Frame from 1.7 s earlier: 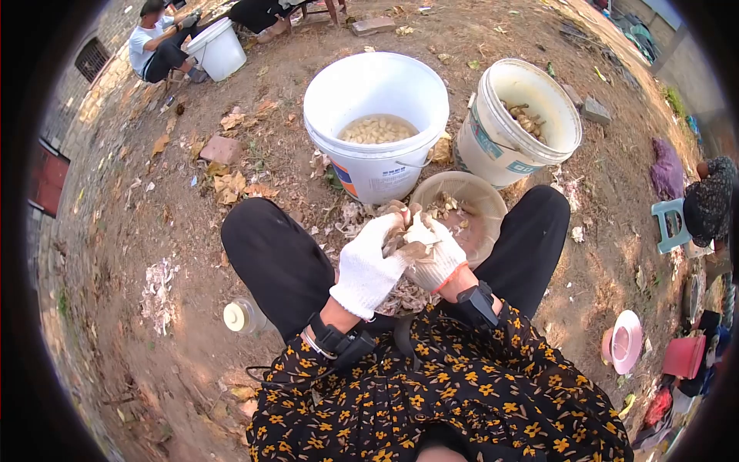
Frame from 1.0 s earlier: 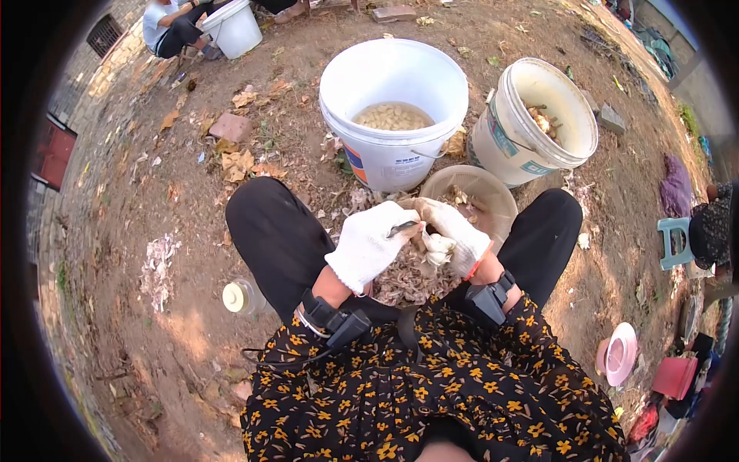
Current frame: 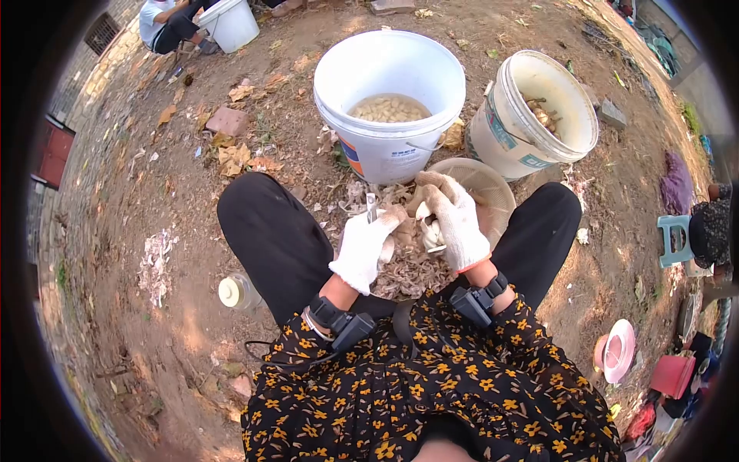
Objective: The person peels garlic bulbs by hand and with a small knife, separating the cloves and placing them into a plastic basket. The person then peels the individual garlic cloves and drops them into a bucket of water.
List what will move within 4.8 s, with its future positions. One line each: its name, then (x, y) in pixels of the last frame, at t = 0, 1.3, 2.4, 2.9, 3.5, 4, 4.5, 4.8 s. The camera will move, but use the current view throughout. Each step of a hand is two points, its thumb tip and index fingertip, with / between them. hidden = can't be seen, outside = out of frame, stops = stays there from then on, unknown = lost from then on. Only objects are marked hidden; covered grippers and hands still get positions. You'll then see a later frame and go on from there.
small metal knife: (372, 208) (381, 208) (416, 224) (385, 214) (388, 216) (386, 224) (386, 216) (382, 221)
garlic bulb: (432, 232) (437, 238) (433, 215) (408, 208) (406, 214) (406, 221) (401, 214) (397, 220)
left hand: (397, 215)/(403, 222) (392, 213)/(382, 197) (434, 238)/(419, 202) (421, 225)/(402, 198) (420, 225)/(412, 200) (420, 234)/(418, 217) (415, 224)/(407, 207) (414, 234)/(407, 216)
right hand: (430, 193)/(419, 185) (435, 197)/(415, 196) (438, 191)/(423, 182) (427, 206)/(419, 195) (419, 216)/(418, 203) (424, 208)/(418, 210) (415, 225)/(414, 210) (410, 222)/(410, 210)

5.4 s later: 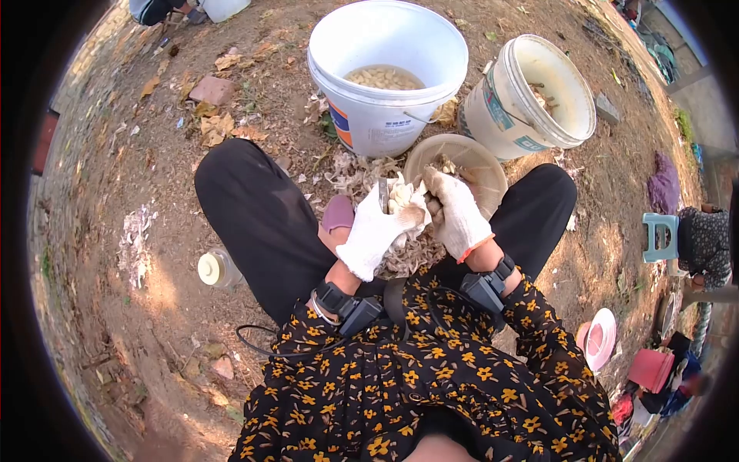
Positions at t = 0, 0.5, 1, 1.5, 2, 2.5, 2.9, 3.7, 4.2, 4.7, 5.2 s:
small metal knife: (383, 195) (371, 195) (380, 202) (361, 199) (361, 200) (363, 198) (404, 214) (376, 206) (375, 192) stops
garlic bulb: (402, 198) (394, 195) (393, 197) (384, 196) (384, 198) (386, 198) (401, 205) (396, 202) (388, 198) stops
left hand: (417, 208)/(410, 192) (402, 196)/(401, 183) (408, 202)/(408, 192) (394, 197)/(397, 191) (392, 199)/(398, 192) (394, 204)/(398, 190) (410, 209)/(406, 191) (408, 202)/(409, 192) (405, 201)/(391, 182) (414, 207)/(388, 181) (406, 200)/(386, 178)
right hand: (431, 172)/(421, 180) (426, 175)/(415, 179) (420, 176)/(412, 183) (403, 174)/(402, 167) (409, 180)/(398, 180) (430, 169)/(419, 177) (414, 173)/(413, 190) (428, 173)/(419, 186) (425, 64)/(431, 48) (400, 190)/(393, 181) (400, 195)/(396, 181)

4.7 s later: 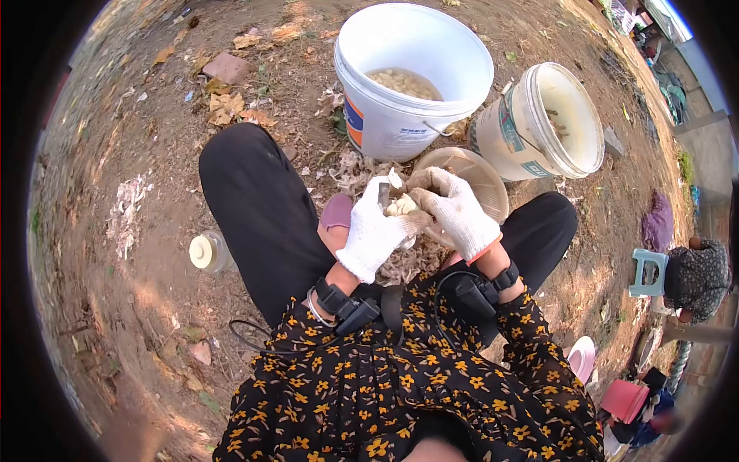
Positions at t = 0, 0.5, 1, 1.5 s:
small metal knife: (383, 196) (388, 195) (364, 196) (368, 195)
garlic bulb: (401, 206) (399, 203) (385, 190) (382, 199)
left hand: (425, 217)/(403, 188) (417, 209)/(400, 184) (395, 197)/(398, 182) (400, 204)/(392, 187)
right hand: (413, 198)/(407, 189) (414, 203)/(411, 189) (414, 205)/(413, 194) (397, 195)/(398, 187)

